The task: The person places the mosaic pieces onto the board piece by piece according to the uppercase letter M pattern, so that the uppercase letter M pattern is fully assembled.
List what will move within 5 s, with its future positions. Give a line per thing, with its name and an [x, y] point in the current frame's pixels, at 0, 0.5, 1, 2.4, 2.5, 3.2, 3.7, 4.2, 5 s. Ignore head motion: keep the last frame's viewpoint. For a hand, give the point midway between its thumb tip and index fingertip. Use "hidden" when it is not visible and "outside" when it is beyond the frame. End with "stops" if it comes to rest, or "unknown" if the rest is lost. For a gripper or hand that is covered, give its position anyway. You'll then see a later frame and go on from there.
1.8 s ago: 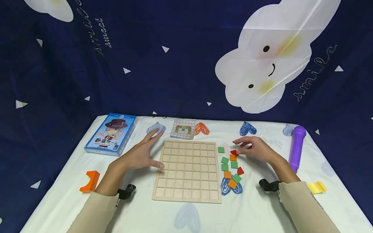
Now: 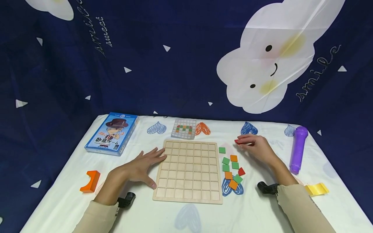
red quarter-circle mosaic tile: [237, 141] [233, 140] [227, 145] [189, 152] [186, 152] [175, 158] stops
right hand: [235, 145] [231, 142] [220, 147] [184, 155] [181, 155] [170, 160] [171, 160] [171, 160] [174, 157]

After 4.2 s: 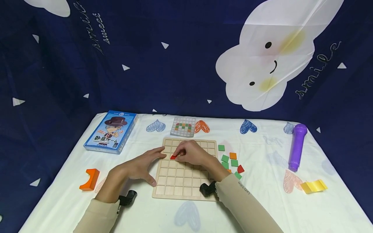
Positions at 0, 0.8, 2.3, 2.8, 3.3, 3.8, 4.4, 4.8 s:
green square mosaic tile: [221, 148] [221, 148] [221, 148] [221, 148] [222, 151] [224, 149] [219, 148] [207, 149]
right hand: [170, 159] [174, 155] [219, 149] [217, 151] [217, 152] [218, 151] [214, 149] [204, 151]

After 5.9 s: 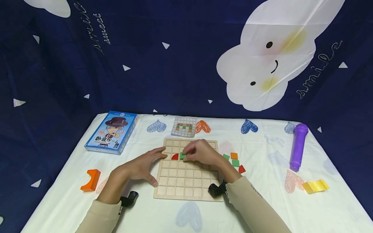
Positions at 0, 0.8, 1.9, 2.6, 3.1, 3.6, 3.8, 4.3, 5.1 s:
right hand: [179, 159] [178, 161] [178, 160] [186, 155] [208, 152] [224, 150] [226, 151] [228, 157] [229, 159]

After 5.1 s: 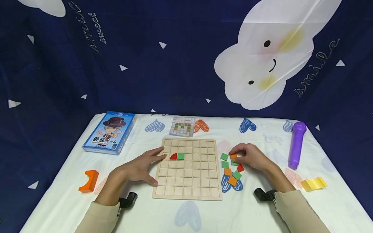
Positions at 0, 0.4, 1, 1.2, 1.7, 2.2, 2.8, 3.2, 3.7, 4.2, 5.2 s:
orange square mosaic tile: [233, 156] [233, 157] [234, 154] [232, 152] [224, 150] [209, 149] [192, 155] [189, 156] stops
right hand: [228, 158] [227, 159] [228, 155] [227, 153] [220, 151] [206, 150] [188, 156] [185, 157] stops

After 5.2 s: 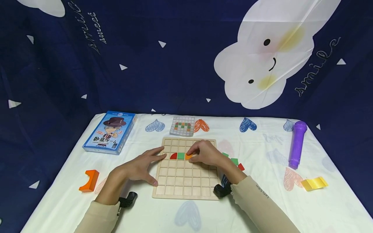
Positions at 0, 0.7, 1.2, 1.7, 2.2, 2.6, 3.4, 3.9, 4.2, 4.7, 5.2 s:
green square mosaic tile: [226, 155] [226, 155] [226, 155] [226, 155] [224, 157] [225, 159] [226, 160] [227, 156] [225, 154] [218, 153] [206, 155]
right hand: [184, 159] [200, 154] [217, 155] [221, 157] [221, 160] [221, 161] [221, 162] [222, 158] [222, 155] [214, 154] [202, 157]

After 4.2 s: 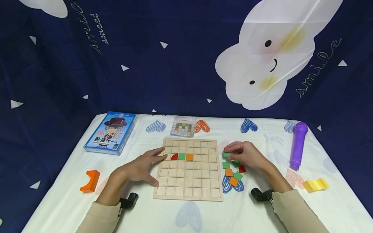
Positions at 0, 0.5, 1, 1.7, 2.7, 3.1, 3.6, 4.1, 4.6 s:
green square mosaic tile: [226, 155] [219, 153] [207, 156] [198, 157] stops
right hand: [223, 156] [215, 155] [202, 158] [194, 159] [192, 161] [192, 161] [192, 161] [199, 155] [217, 157]

